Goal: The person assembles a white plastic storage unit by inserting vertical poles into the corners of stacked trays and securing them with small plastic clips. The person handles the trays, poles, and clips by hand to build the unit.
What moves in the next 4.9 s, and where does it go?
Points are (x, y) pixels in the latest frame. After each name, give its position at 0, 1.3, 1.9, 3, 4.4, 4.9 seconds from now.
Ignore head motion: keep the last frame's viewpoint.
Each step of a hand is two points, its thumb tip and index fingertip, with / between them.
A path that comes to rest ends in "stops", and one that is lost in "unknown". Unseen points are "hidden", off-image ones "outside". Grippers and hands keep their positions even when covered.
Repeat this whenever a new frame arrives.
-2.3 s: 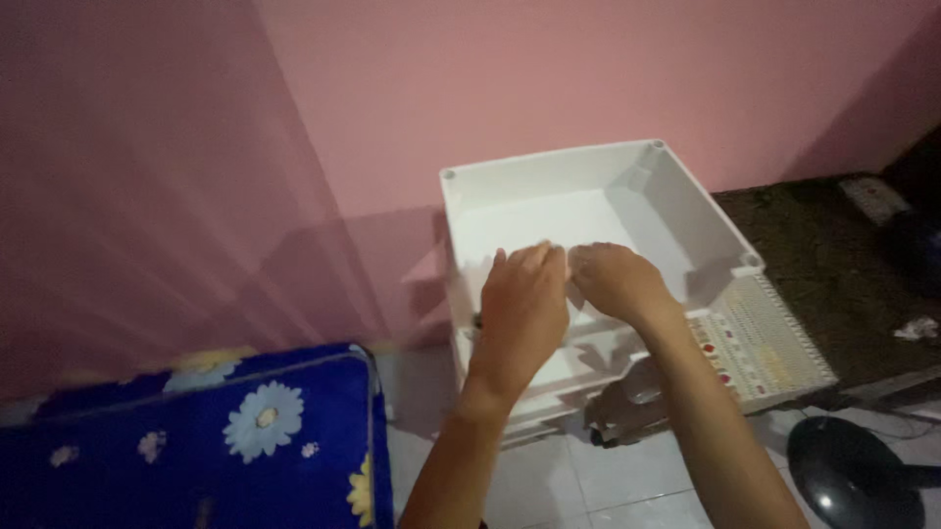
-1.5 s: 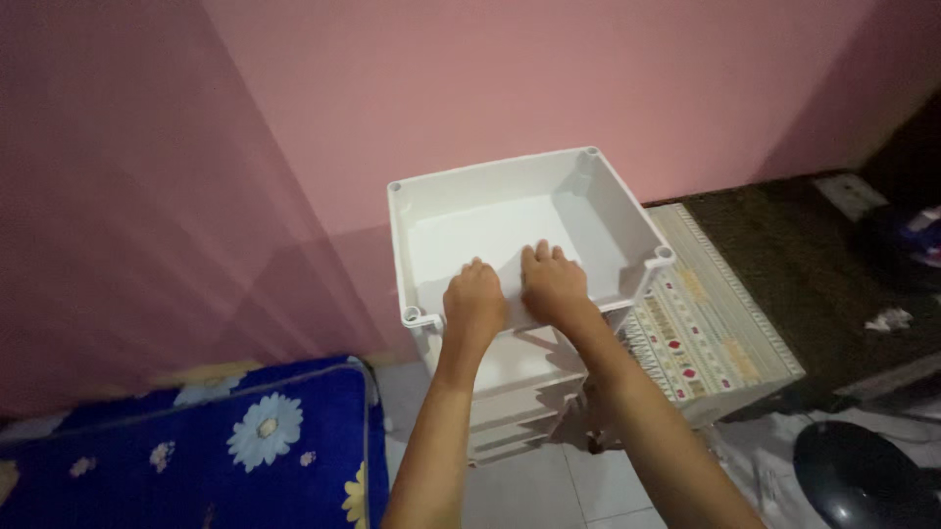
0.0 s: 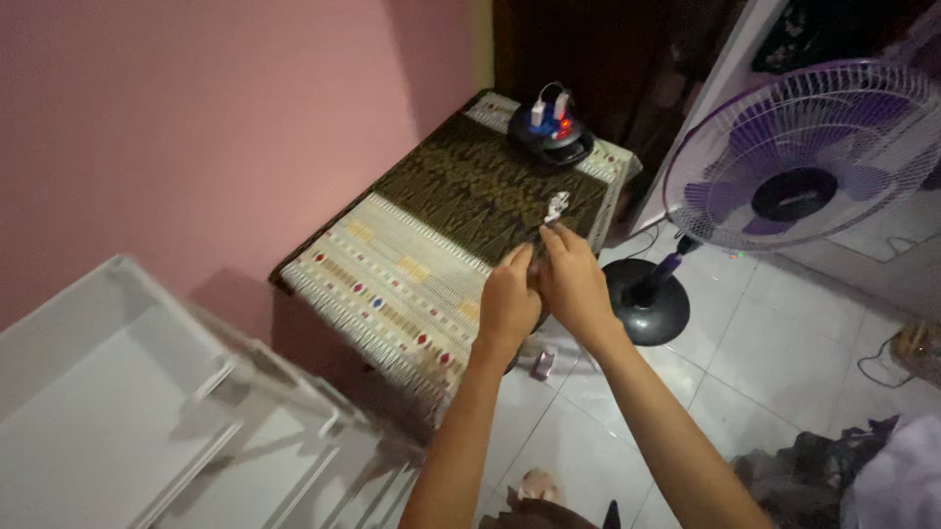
handful of small white plastic clips and caps: (557, 206) hidden hidden (425, 203) (186, 320) (182, 321)
left hand: (528, 273)/(528, 243) (557, 223)/(558, 199) (552, 223)/(555, 203) (409, 208)/(431, 200) (139, 332)/(150, 309) (132, 336)/(148, 309)
right hand: (545, 263)/(546, 227) (563, 221)/(563, 198) (558, 225)/(560, 221) (404, 205)/(413, 193) (147, 272)/(130, 260) (134, 269)/(122, 262)

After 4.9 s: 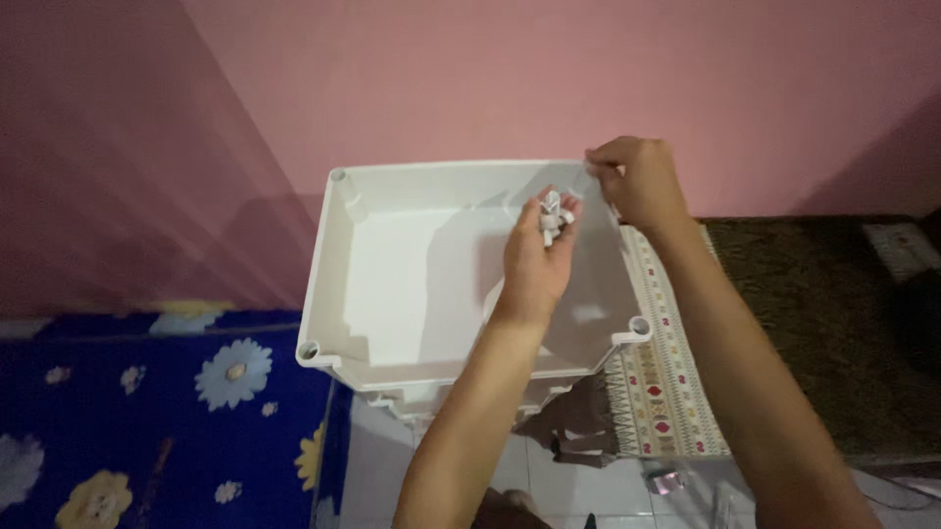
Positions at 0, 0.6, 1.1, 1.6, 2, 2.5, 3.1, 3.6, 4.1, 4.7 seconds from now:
handful of small white plastic clips and caps: (553, 217) (552, 228) (562, 228) (577, 249) (580, 260) (573, 259) (552, 264) (555, 265) (567, 268) (559, 269)
small white plastic hook: hidden hidden hidden hidden hidden (608, 240) (615, 258) (615, 259) hidden hidden
small white plastic hook: hidden hidden hidden hidden hidden hidden hidden hidden (587, 264) (611, 251)
left hand: (530, 203)/(552, 193) (528, 212)/(553, 201) (541, 205)/(569, 194) (559, 221)/(584, 214) (563, 230)/(590, 224) (557, 235)/(587, 228) (539, 241)/(567, 233) (538, 241)/(568, 231) (553, 241)/(579, 235) (548, 244)/(576, 239)
right hand: (591, 167)/(589, 156) (607, 187)/(600, 171) (593, 209)/(584, 177) (603, 261)/(582, 245) (605, 269)/(586, 243) (612, 252)/(606, 224) (626, 272)/(623, 261) (626, 279)/(623, 265) (591, 271)/(579, 249) (624, 255)/(627, 246)

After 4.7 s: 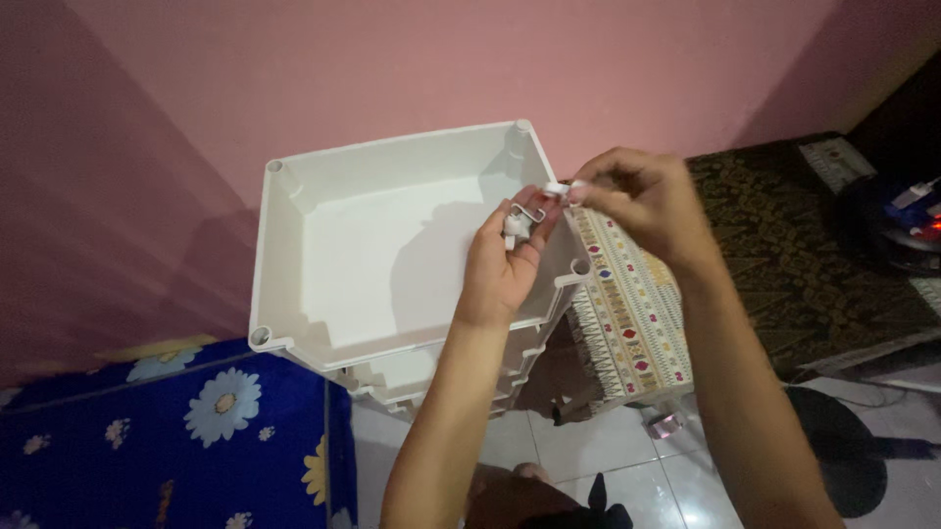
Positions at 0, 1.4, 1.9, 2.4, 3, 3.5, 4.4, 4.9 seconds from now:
handful of small white plastic clips and caps: (519, 223) (522, 231) (531, 230) (534, 247) (613, 353) (547, 376) (535, 380) (582, 363)
small white plastic hook: hidden hidden (541, 209) (548, 214) (655, 318) (573, 315) hidden hidden
left hand: (504, 201)/(530, 191) (504, 208)/(530, 194) (516, 200)/(548, 186) (519, 222)/(535, 221) (606, 321)/(636, 303) (540, 351)/(559, 340) (525, 357)/(548, 349) (569, 335)/(599, 329)
right hand: (574, 192)/(575, 184) (592, 252)/(575, 232) (548, 223)/(538, 197) (560, 225)/(546, 191) (654, 323)/(661, 303) (575, 317)/(575, 309) (536, 308)/(530, 295) (611, 335)/(608, 310)

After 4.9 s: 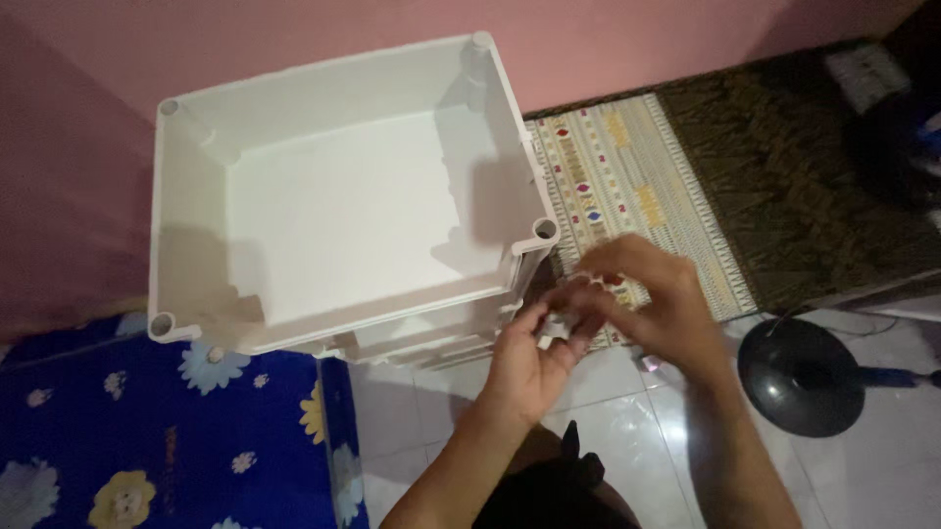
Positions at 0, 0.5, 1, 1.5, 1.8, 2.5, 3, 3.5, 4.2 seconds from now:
handful of small white plastic clips and caps: (556, 323) (551, 311) (472, 285) (470, 264) (472, 259) (404, 283) (307, 328) (226, 375) (229, 363)
small white plastic cap: hidden (542, 326) (541, 227) (545, 236) (531, 254) (509, 245) (491, 237) stops
small white plastic cap: hidden hidden hidden hidden hidden hidden (263, 272) (177, 314) (178, 320)
left hand: (542, 293)/(575, 286) (536, 272)/(578, 259) (447, 252)/(486, 231) (445, 232)/(483, 213) (448, 231)/(484, 208) (379, 244)/(412, 212) (270, 302)/(296, 259) (177, 369)/(190, 314) (181, 354)/(198, 304)
right hand: (581, 298)/(578, 271) (558, 342)/(550, 305) (549, 231)/(561, 212) (557, 245)/(565, 228) (537, 265)/(561, 236) (411, 288)/(385, 263) (297, 277)/(263, 254) (199, 304)/(173, 298) (213, 307)/(178, 301)

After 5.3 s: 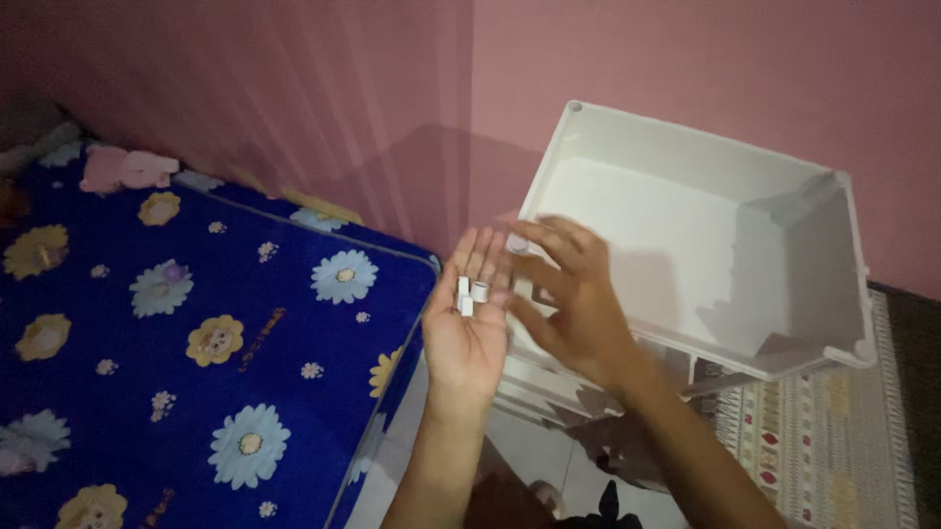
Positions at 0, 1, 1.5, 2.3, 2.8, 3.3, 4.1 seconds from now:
handful of small white plastic clips and caps: (469, 295) (525, 209) (518, 192) (516, 195) (515, 199) (515, 192) (506, 176)
small white plastic cap: hidden (618, 122) (599, 106) (578, 111) (575, 124) (576, 114) (577, 98)
small white plastic hook: hidden (518, 213) (516, 201) (518, 206) (514, 211) (513, 202) (502, 180)
left hand: (447, 261)/(477, 225) (517, 170)/(538, 147) (511, 156)/(530, 136) (510, 160)/(528, 142) (507, 160)/(525, 144) (493, 157)/(525, 137) (482, 144)/(526, 148)
right hand: (499, 301)/(502, 258) (616, 127)/(620, 120) (591, 109)/(604, 89) (583, 114)/(572, 100) (590, 123)/(567, 106) (592, 131)/(566, 95) (519, 198)/(511, 174)

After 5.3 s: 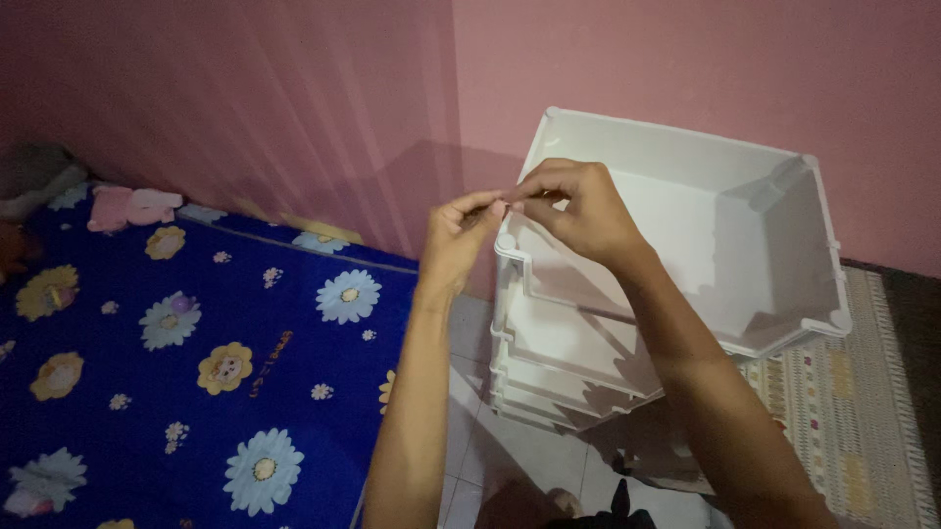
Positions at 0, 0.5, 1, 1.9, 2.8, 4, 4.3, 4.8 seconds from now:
white plastic tiered storage rack: (662, 257) (662, 257) (662, 257) (662, 257) (675, 246) (698, 221) (704, 216) (711, 217)
small white plastic hook: (510, 204) (498, 220) (505, 214) (628, 147) stops
left hand: (501, 206)/(507, 194) (499, 227)/(504, 214) (487, 240)/(490, 220) (530, 352)/(475, 336) (603, 296)/(611, 293) (645, 242)/(654, 240) (651, 239)/(660, 239) (659, 262)/(666, 260)
right hand: (519, 205)/(510, 195) (509, 232)/(503, 225) (526, 239)/(513, 218) (592, 388)/(633, 365) (681, 345)/(673, 311) (728, 279)/(717, 256) (732, 270)/(722, 253) (723, 288)/(733, 269)

